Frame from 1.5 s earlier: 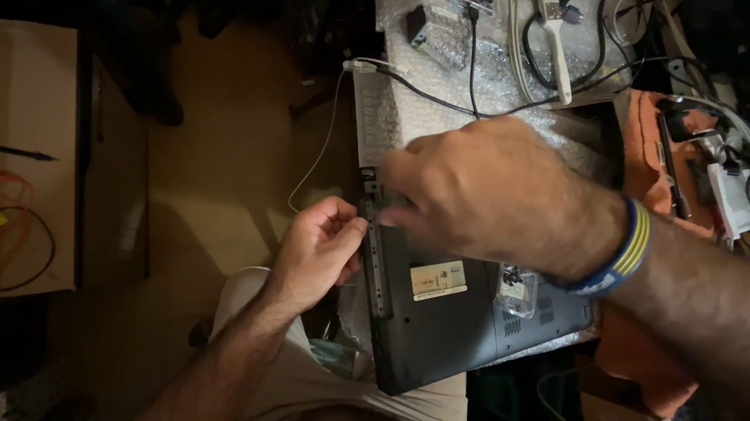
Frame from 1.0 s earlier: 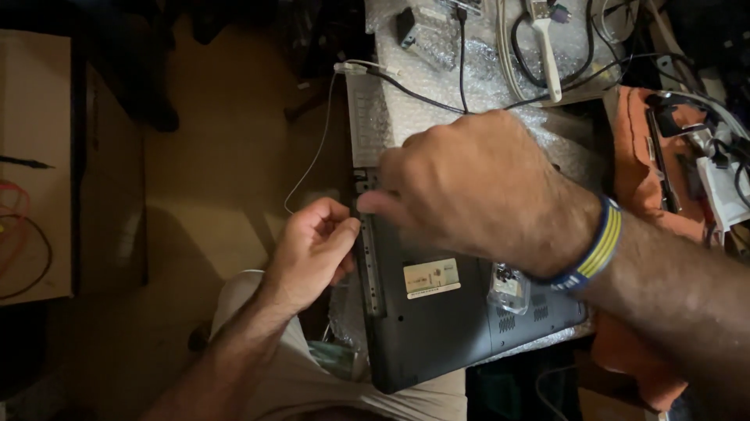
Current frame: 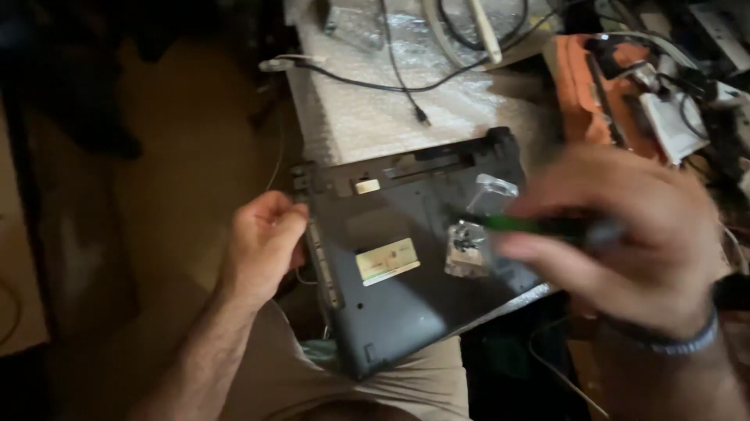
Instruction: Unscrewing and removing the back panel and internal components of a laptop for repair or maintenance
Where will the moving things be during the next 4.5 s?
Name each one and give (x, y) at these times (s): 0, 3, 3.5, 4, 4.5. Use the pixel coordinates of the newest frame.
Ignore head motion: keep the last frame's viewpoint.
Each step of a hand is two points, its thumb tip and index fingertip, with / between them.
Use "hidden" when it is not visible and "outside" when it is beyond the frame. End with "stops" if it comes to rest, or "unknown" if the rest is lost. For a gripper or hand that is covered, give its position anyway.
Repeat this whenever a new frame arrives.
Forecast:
green and black screwdriver: (527, 226) hidden outside outside (655, 405)
right hand: (506, 245)/(523, 207) outside outside outside (600, 418)/(617, 313)

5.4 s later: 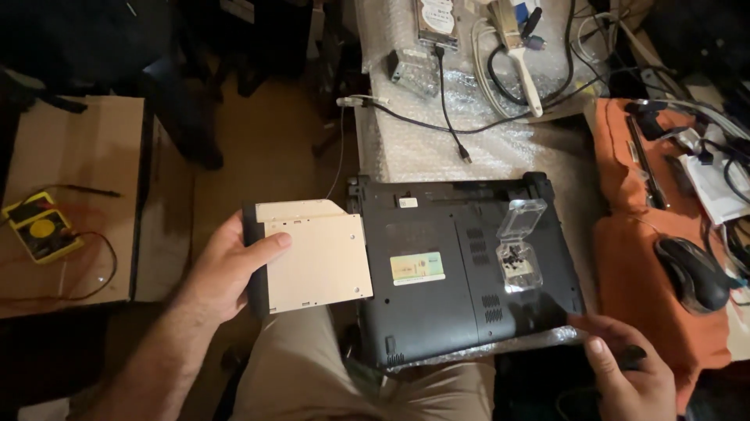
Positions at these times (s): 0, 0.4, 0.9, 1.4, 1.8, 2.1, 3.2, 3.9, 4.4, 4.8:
green and black screwdriver: (630, 354) (628, 338) (633, 337) (615, 310) (610, 305) (609, 304) (650, 393) (564, 357) (553, 347) (542, 336)
silver optical drive: (309, 257) (309, 257) (316, 256) (345, 252) (359, 248) (357, 247) hidden hidden hidden hidden
left hand: (286, 239)/(283, 217) (287, 241)/(287, 217) (305, 234)/(299, 216) (341, 219)/(332, 212) (323, 209)/(342, 179) (332, 184)/(356, 178) (390, 249)/(380, 214) (506, 332)/(513, 322) (551, 360)/(535, 348) (532, 350)/(533, 333)
right hand: (590, 338)/(584, 322) (586, 321)/(580, 311) (597, 315)/(612, 297) (579, 299)/(583, 284) (575, 297)/(578, 282) (578, 294)/(578, 283) (692, 392)/(677, 393) (563, 364)/(565, 350) (515, 346)/(561, 338) (541, 336)/(543, 313)

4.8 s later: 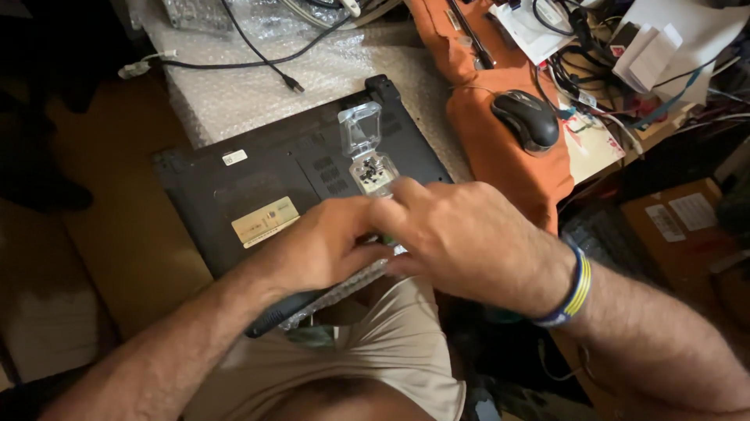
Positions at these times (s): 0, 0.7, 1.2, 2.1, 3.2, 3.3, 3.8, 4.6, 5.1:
green and black screwdriver: (387, 239) (373, 240) (362, 241) (367, 237) (461, 210) stops
left hand: (395, 254)/(395, 237) (383, 254)/(403, 247) (401, 254)/(395, 231) (349, 236)/(379, 230) (367, 269)/(357, 271) (383, 259)/(373, 259) (431, 211)/(426, 212) (345, 143)/(309, 86) (364, 147)/(361, 136)
right hand: (385, 238)/(382, 216) (397, 238)/(376, 231) (399, 245)/(382, 245) (404, 245)/(390, 244) (471, 217)/(470, 202) (460, 211)/(473, 196) (433, 206)/(441, 211) (445, 225)/(474, 195) (459, 224)/(470, 196)

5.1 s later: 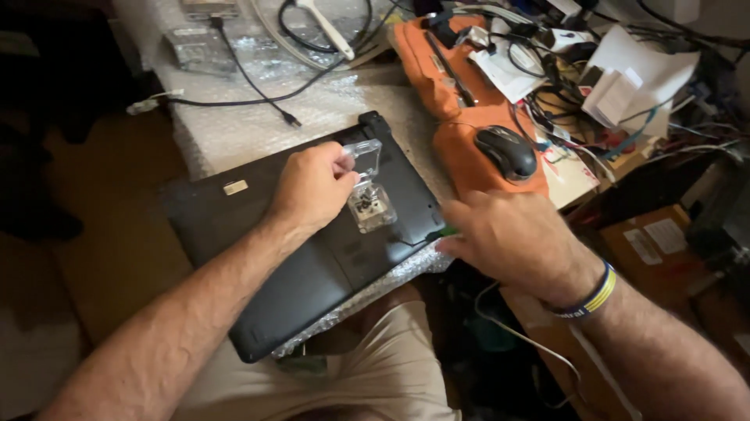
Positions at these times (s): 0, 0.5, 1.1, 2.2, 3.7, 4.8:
clear plastic screw box: (367, 187) (275, 201) (250, 214) stops
left hand: (355, 176)/(353, 166) (258, 188)/(257, 184) (227, 205)/(209, 183) (353, 299)/(345, 264) (351, 273)/(354, 287) (366, 269)/(350, 289)
right hand: (446, 248)/(455, 222) (444, 249)/(447, 210) (459, 232)/(464, 234) (416, 254)/(408, 228) (420, 254)/(409, 233) (405, 258)/(410, 235)

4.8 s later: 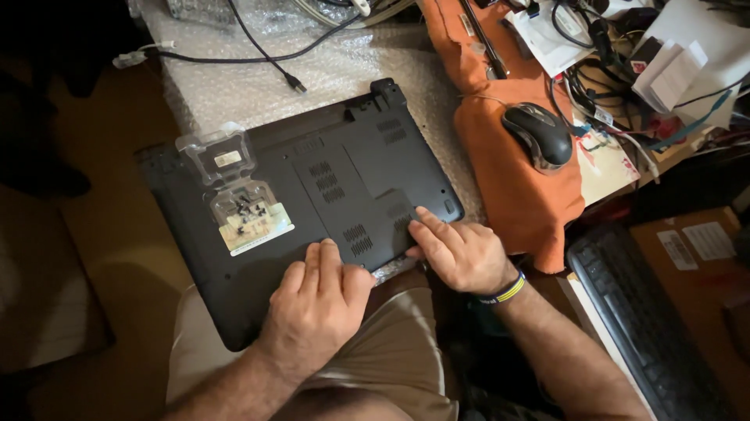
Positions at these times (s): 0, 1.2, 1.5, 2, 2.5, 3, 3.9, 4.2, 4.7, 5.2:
green and black screwdriver: hidden (423, 250) (415, 255) (439, 250) (474, 242) hidden hidden hidden (466, 283) (398, 267)
black laptop access panel: (352, 210) (352, 210) (352, 210) (352, 210) (352, 210) (354, 208) (375, 118) stops
left hand: (362, 263)/(343, 283) (389, 282)/(347, 289) (391, 280)/(347, 290) (389, 271)/(349, 294) (387, 279)/(344, 287) (389, 268)/(350, 240) (193, 350)/(193, 329) (169, 333)/(166, 325) (191, 244)/(190, 234) (192, 234)/(204, 226)
right hand: (409, 248)/(416, 224) (410, 263)/(413, 241) (393, 273)/(405, 250) (369, 262)/(403, 259) (435, 249)/(447, 242) (418, 259)/(395, 193) (429, 162)/(412, 112) (482, 177)/(464, 155) (488, 281)/(490, 280) (425, 273)/(421, 262)

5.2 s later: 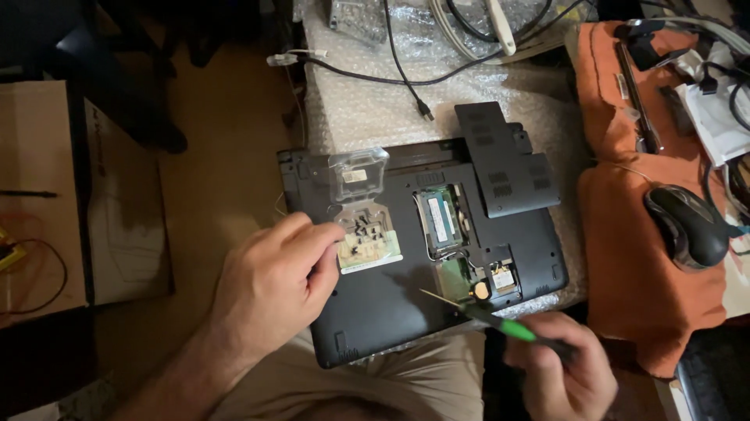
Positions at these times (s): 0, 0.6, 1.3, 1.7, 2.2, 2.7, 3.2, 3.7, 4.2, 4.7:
green and black screwdriver: (506, 326) (436, 275) (442, 275) (459, 278) (445, 273) (448, 269) (456, 280) (473, 298) (557, 338) (637, 386)
left hand: (324, 243)/(338, 239) (305, 262)/(317, 254) (368, 258)/(361, 239) (362, 253)/(353, 247) (324, 254)/(340, 246) (337, 256)/(345, 244) (377, 278)/(375, 254) (392, 291)/(385, 287) (472, 326)/(463, 321) (519, 384)/(530, 320)
right hand: (539, 343)/(533, 329) (459, 291)/(460, 273) (464, 292)/(466, 275) (489, 298)/(489, 279) (469, 290)/(469, 274) (474, 282)/(473, 267) (502, 293)/(491, 277) (524, 317)/(511, 294) (615, 369)/(610, 340) (667, 420)/(698, 403)

